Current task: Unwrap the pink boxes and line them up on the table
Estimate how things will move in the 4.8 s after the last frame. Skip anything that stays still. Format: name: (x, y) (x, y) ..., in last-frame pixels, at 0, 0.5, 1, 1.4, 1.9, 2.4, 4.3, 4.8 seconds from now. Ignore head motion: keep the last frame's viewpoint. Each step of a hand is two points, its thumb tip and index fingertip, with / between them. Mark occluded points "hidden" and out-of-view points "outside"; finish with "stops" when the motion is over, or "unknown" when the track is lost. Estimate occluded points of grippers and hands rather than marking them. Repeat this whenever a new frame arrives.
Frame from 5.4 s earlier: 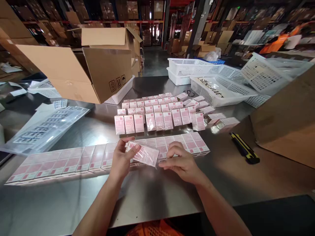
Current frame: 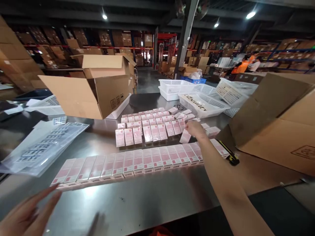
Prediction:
pink box: (186, 135) (179, 130) (143, 158) (141, 155) (136, 154) (138, 156) (139, 188) (139, 188)
right hand: (184, 131)/(184, 126) (176, 127)/(180, 128) (153, 153)/(144, 141) (149, 154)/(148, 145) (151, 158)/(154, 161) (148, 156)/(146, 156) (139, 135)/(136, 124) (139, 138)/(142, 129)

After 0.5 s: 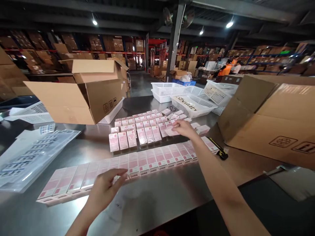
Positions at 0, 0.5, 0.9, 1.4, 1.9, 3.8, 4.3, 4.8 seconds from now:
pink box: (172, 130) (138, 160) (136, 158) (131, 157) (133, 159) (135, 191) stops
pink box: (132, 138) (132, 138) (132, 138) (132, 138) (132, 138) (131, 138) (134, 136) (134, 159)
left hand: (127, 172)/(127, 171) (133, 164)/(132, 152) (133, 158)/(128, 152) (125, 153)/(121, 148) (131, 163)/(126, 148) unknown
right hand: (169, 128)/(173, 128) (147, 154)/(139, 143) (144, 155)/(143, 147) (145, 159)/(148, 162) (143, 158)/(141, 158) (134, 138)/(131, 127) (134, 141)/(136, 132) (143, 160)/(143, 147)

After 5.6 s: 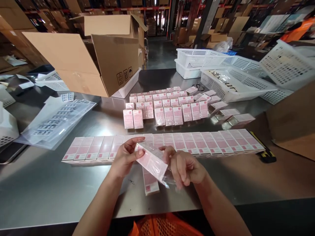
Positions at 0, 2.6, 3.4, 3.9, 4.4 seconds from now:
pink box: (151, 182) (151, 182) (94, 181) (58, 176) (57, 179)
pink box: (151, 162) (169, 174) (109, 176) (74, 173) (71, 177)

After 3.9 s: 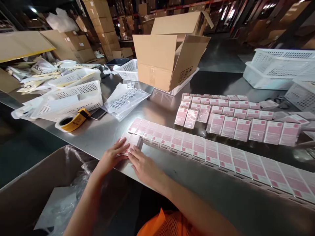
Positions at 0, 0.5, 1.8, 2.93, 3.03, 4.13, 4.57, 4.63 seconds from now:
pink box: (181, 117) (182, 116) (207, 153) (192, 150) (193, 152) (142, 152) stops
left hand: (127, 155)/(129, 145) (126, 154)/(129, 142) (195, 151)/(195, 137) (168, 129)/(169, 138) (168, 128)/(167, 138) (140, 165)/(142, 161) unknown
right hand: (133, 163)/(126, 154) (182, 122)/(182, 107) (220, 163)/(226, 170) (215, 164)/(209, 150) (209, 168)/(203, 149) (165, 135)/(161, 128) (192, 126)/(189, 115) (192, 127)/(188, 117)

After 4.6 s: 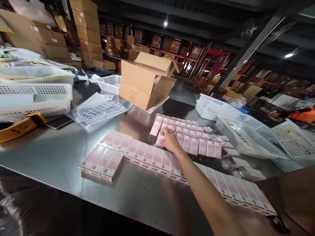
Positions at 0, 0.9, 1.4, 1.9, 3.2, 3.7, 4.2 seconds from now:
pink box: (161, 140) (176, 157) (170, 161) (162, 162) (122, 169) (121, 169) (124, 168)
right hand: (162, 142)/(160, 133) (189, 161)/(195, 146) (181, 166)/(178, 164) (183, 180)/(181, 189) (120, 196)/(121, 173) (130, 164)/(133, 152) (151, 136)/(152, 129)

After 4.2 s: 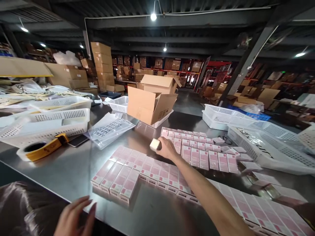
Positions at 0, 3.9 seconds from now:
pink box: (156, 145) (148, 181)
left hand: (106, 205)/(105, 198) (161, 193)/(157, 179)
right hand: (156, 150)/(156, 144) (179, 154)/(182, 146)

